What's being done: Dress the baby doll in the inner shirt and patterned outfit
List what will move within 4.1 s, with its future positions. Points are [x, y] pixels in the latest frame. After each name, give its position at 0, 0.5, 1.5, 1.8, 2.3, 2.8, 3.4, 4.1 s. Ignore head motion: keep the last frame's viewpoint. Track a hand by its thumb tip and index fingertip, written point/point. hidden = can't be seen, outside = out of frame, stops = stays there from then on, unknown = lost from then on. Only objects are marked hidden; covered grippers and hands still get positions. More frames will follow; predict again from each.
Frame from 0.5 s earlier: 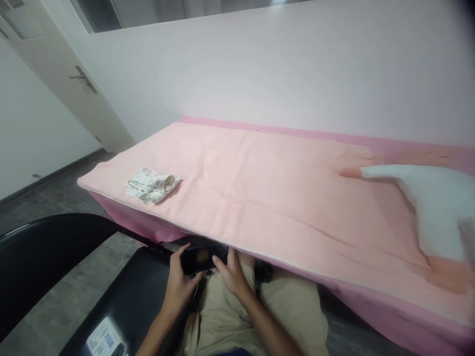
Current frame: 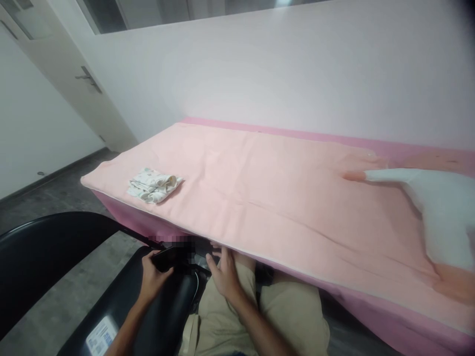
black smartphone: [169, 258] [149, 257] [149, 258] [149, 258] [148, 255] [151, 253] [154, 251] [152, 255]
right hand: [210, 257]/[213, 244] [216, 261]/[213, 256] [215, 263]/[212, 261] [215, 264]/[211, 262] [214, 265]/[210, 264] [215, 265]/[210, 265] stops

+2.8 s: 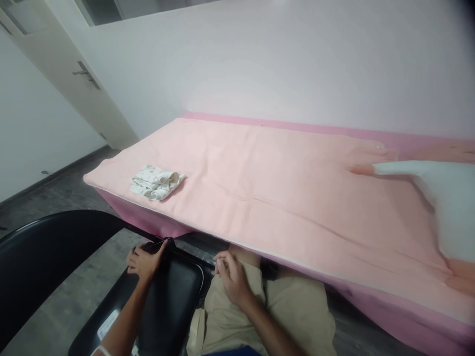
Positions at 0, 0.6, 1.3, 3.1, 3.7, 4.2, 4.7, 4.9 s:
white patterned baby shirt: [158, 180] [158, 180] [158, 180] [158, 180] [160, 179] [297, 233] [315, 254] [301, 208]

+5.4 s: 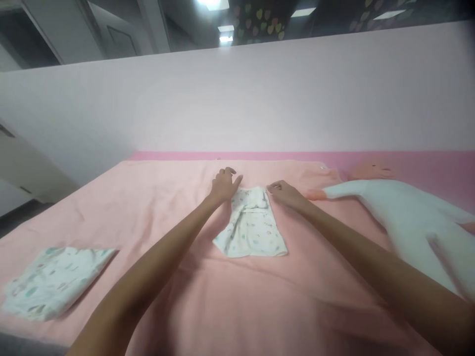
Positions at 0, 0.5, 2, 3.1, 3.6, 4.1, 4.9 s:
left hand: [243, 176]/[237, 176] [241, 202]/[241, 198] [203, 196]/[198, 199] [205, 196]/[201, 189] [257, 200]/[251, 198] [275, 180]/[271, 189] [252, 200]/[242, 194]
right hand: [266, 186]/[270, 190] [256, 203]/[264, 202] [306, 205]/[311, 201] [277, 225]/[280, 224] [253, 253]/[264, 253] [323, 227]/[334, 239] [272, 248]/[275, 256]

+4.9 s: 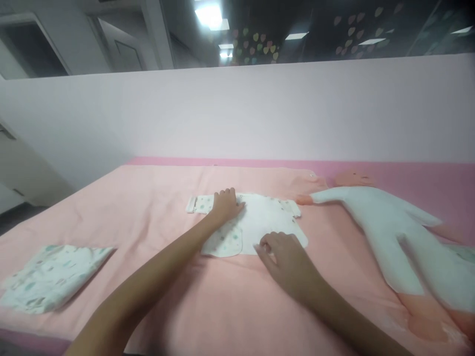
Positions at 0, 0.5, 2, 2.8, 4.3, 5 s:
left hand: [245, 203]/[236, 198] [237, 208]/[232, 212] [223, 202]/[217, 200] [229, 214]/[229, 200] outside outside
right hand: [260, 245]/[263, 254] [230, 243]/[238, 249] [204, 256]/[198, 256] [198, 272]/[192, 269] outside outside

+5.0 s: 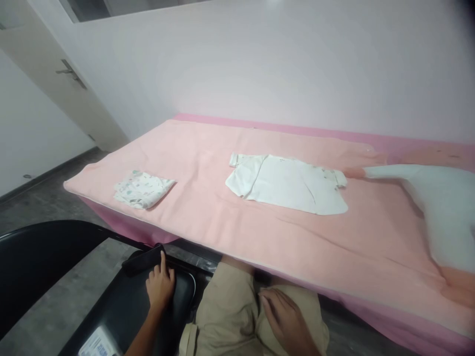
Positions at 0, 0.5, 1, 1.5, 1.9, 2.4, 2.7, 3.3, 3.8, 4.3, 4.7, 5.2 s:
left hand: [170, 268]/[162, 253] [170, 267]/[162, 253] [159, 268]/[154, 255] [158, 254]/[155, 247] [159, 252]/[154, 247] [156, 252]/[154, 246] [160, 254]/[154, 246] [157, 252]/[155, 246] [158, 253]/[154, 246] stops

